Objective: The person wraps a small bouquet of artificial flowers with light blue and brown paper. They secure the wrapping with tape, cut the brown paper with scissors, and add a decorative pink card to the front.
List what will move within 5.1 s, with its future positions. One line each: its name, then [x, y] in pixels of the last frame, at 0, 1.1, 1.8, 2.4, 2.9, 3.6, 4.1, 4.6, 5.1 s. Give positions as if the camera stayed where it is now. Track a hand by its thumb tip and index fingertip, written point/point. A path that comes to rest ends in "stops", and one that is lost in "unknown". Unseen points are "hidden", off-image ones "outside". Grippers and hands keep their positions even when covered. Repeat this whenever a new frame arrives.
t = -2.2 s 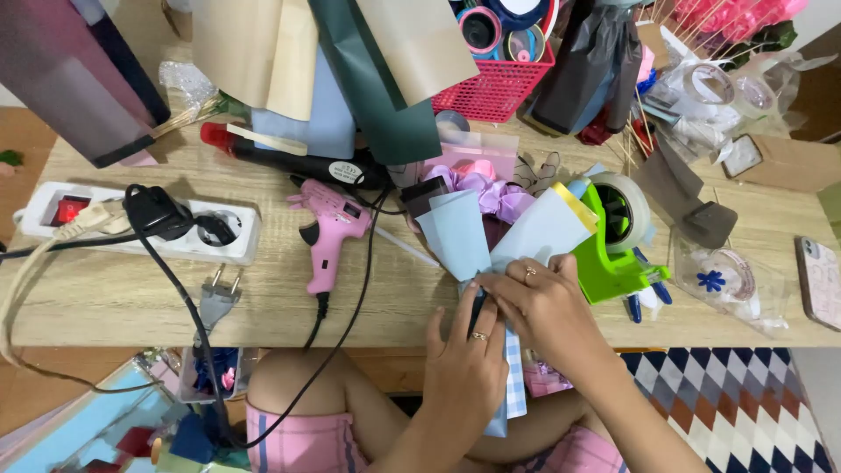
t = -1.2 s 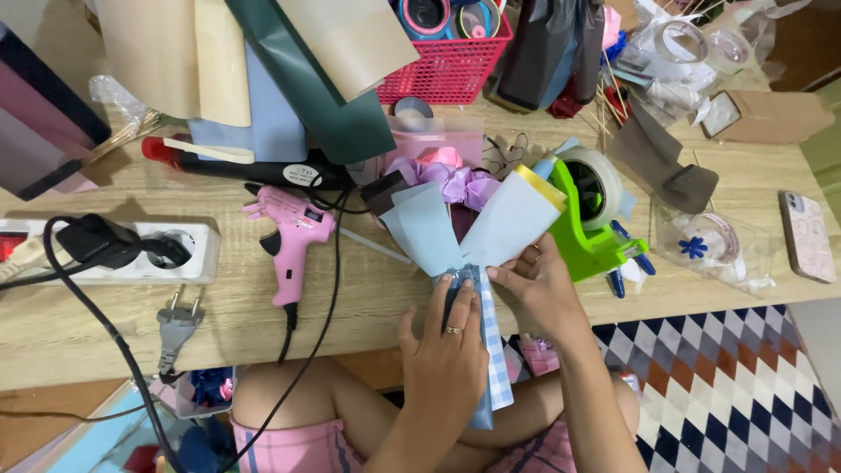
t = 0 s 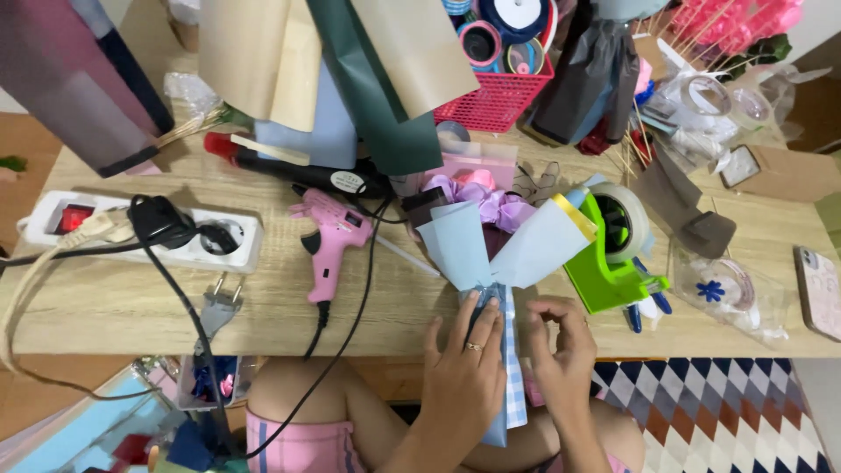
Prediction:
light blue paper sheet: [601, 181] [601, 181] [601, 181] [601, 181] [601, 181] [601, 181] [642, 219] [733, 245] [599, 372]
left hand: [498, 350]/[501, 315] [461, 295]/[452, 300] [484, 292]/[475, 310] [451, 294]/[449, 301] [455, 291]/[448, 302] [444, 295]/[434, 309] unknown
right hand: [535, 313]/[529, 308] [499, 324]/[477, 299] [496, 327]/[479, 297] [502, 339]/[475, 297] [501, 340]/[475, 300] [555, 334]/[527, 314] [672, 281]/[675, 251] [788, 281]/[778, 290] [603, 443]/[590, 427]

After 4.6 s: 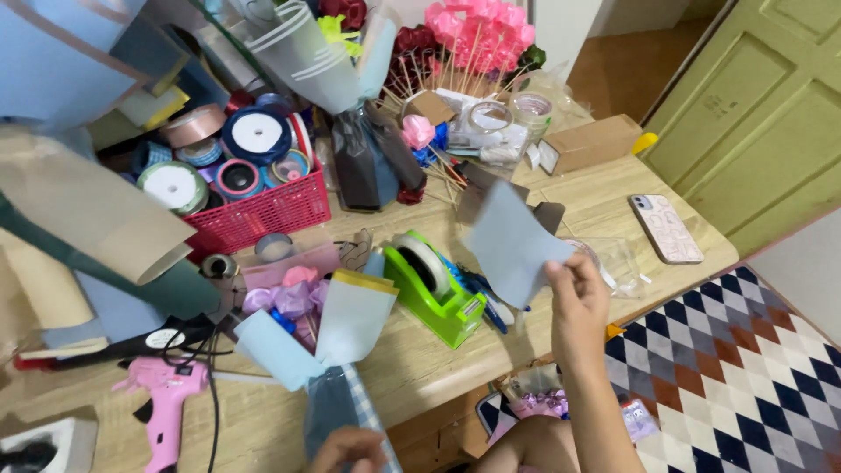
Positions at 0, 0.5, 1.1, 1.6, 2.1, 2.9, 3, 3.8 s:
light blue paper sheet: [513, 246] [434, 420] [462, 452] outside outside outside [380, 470] [384, 451]
left hand: [368, 461]/[378, 438] [447, 451]/[440, 425] [470, 472]/[469, 457] [465, 458]/[460, 445] [430, 452]/outside [374, 449]/[378, 466] [356, 431]/[369, 447] [354, 441]/[348, 404]
right hand: [550, 264]/[551, 273] outside/[470, 472] [477, 423]/[481, 421] [491, 433]/[507, 434] [475, 445]/[476, 439] [393, 435]/[396, 422] [371, 420]/[380, 421] [360, 394]/[353, 393]

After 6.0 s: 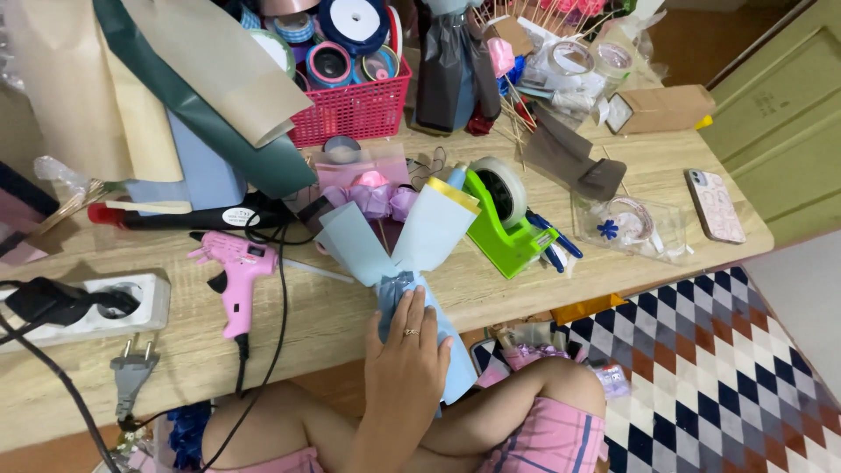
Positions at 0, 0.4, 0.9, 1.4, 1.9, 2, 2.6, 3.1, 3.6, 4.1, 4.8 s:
piece of clear tape: hidden hidden [530, 219] [561, 253] [573, 257] [571, 260] [413, 285] [400, 287] [397, 283] [391, 283] [402, 281]
right hand: [597, 472]/[591, 456] [566, 249]/[566, 231] [528, 219]/[536, 197] [569, 260]/[580, 249] [578, 257]/[582, 264] [578, 263]/[581, 270] [416, 289]/[421, 288] [402, 287]/[407, 288] [393, 285]/[407, 289] [382, 283]/[416, 283] [409, 288]/[436, 275]

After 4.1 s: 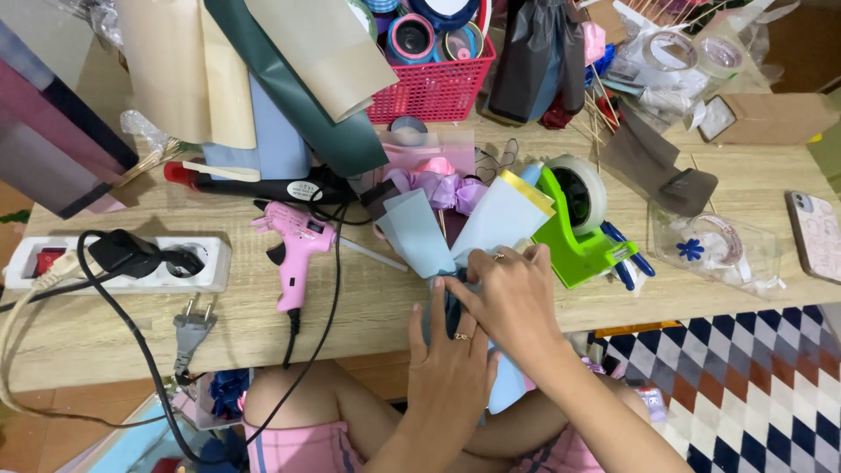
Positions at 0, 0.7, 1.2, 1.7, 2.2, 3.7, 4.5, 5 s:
light blue paper sheet: [506, 373] [502, 351] [504, 346] [505, 344] [499, 335] [589, 383] outside outside
brown paper sheet: hidden hidden hidden hidden hidden [684, 164] outside outside
left hand: [496, 348]/[479, 309] [498, 347]/[483, 305] [491, 349]/[481, 309] [489, 352]/[481, 315] [490, 352]/[480, 316] [522, 379]/[508, 331] outside outside
right hand: [441, 278]/[476, 283] [467, 286]/[498, 277] [474, 286]/[499, 278] [502, 285]/[510, 264] [478, 277]/[497, 266] [711, 183]/[689, 210] outside outside

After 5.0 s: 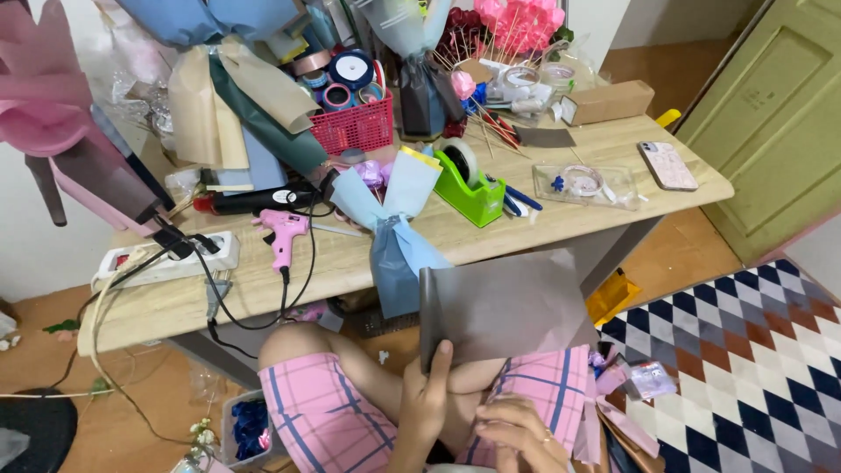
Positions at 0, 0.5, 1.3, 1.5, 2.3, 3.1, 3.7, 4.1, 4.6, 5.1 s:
brown paper sheet: [502, 309] [538, 372] [525, 382] [525, 387] [476, 335] [492, 348] [417, 324] [437, 331] [295, 313] [483, 368]
left hand: [449, 346]/[438, 381] [510, 415]/[519, 412] [499, 400]/[489, 421] [503, 403]/[504, 414] [444, 376]/[451, 381] [433, 370]/[429, 391] [362, 359]/[360, 351] [384, 365]/[388, 370] [273, 379]/[277, 376] [475, 396]/[477, 377]
right hand: [504, 435]/[482, 427] [511, 397]/[544, 335] [549, 386]/[547, 375] [526, 391]/[524, 375] [556, 384]/[497, 352] [552, 366]/[550, 357] [653, 348]/[653, 346] [574, 368]/[549, 386] [596, 342]/[584, 369] [479, 415]/[509, 352]

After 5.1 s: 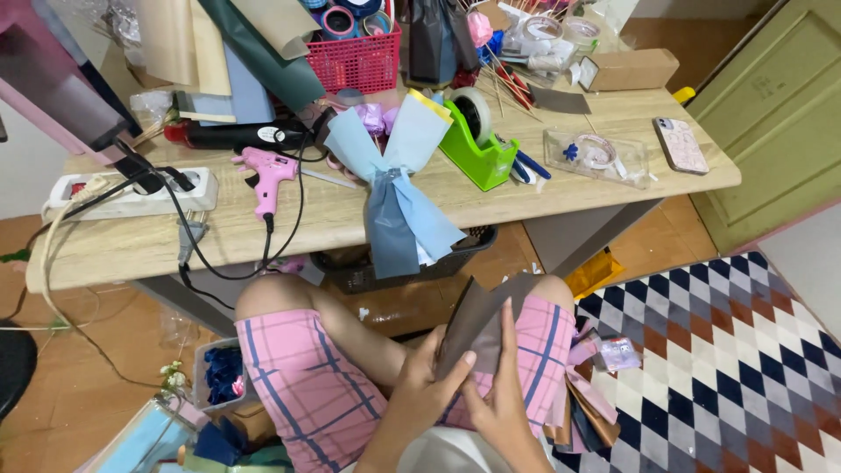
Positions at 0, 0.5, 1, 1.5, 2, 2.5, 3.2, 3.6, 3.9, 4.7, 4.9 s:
brown paper sheet: [481, 326] [481, 331] [501, 328] [496, 327] [475, 325] [502, 347] [519, 338] [517, 341] [516, 341] [482, 354] [483, 353]
left hand: [471, 353]/[473, 334] [440, 346]/[441, 305] [466, 339]/[475, 321] [466, 341]/[464, 345] [445, 338]/[419, 302] [454, 346]/[447, 309] [466, 360]/[456, 373] [464, 360]/[452, 373] [461, 361]/[446, 374] [460, 342]/[472, 357] [462, 345]/[469, 359]
right hand: [471, 372]/[509, 312] [506, 379]/[492, 306] [538, 341]/[512, 296] [540, 336]/[512, 315] [541, 365]/[516, 306] [513, 352]/[514, 328] [526, 346]/[536, 323] [523, 348]/[529, 325] [522, 348]/[529, 321] [500, 357]/[495, 336] [500, 355]/[495, 332]

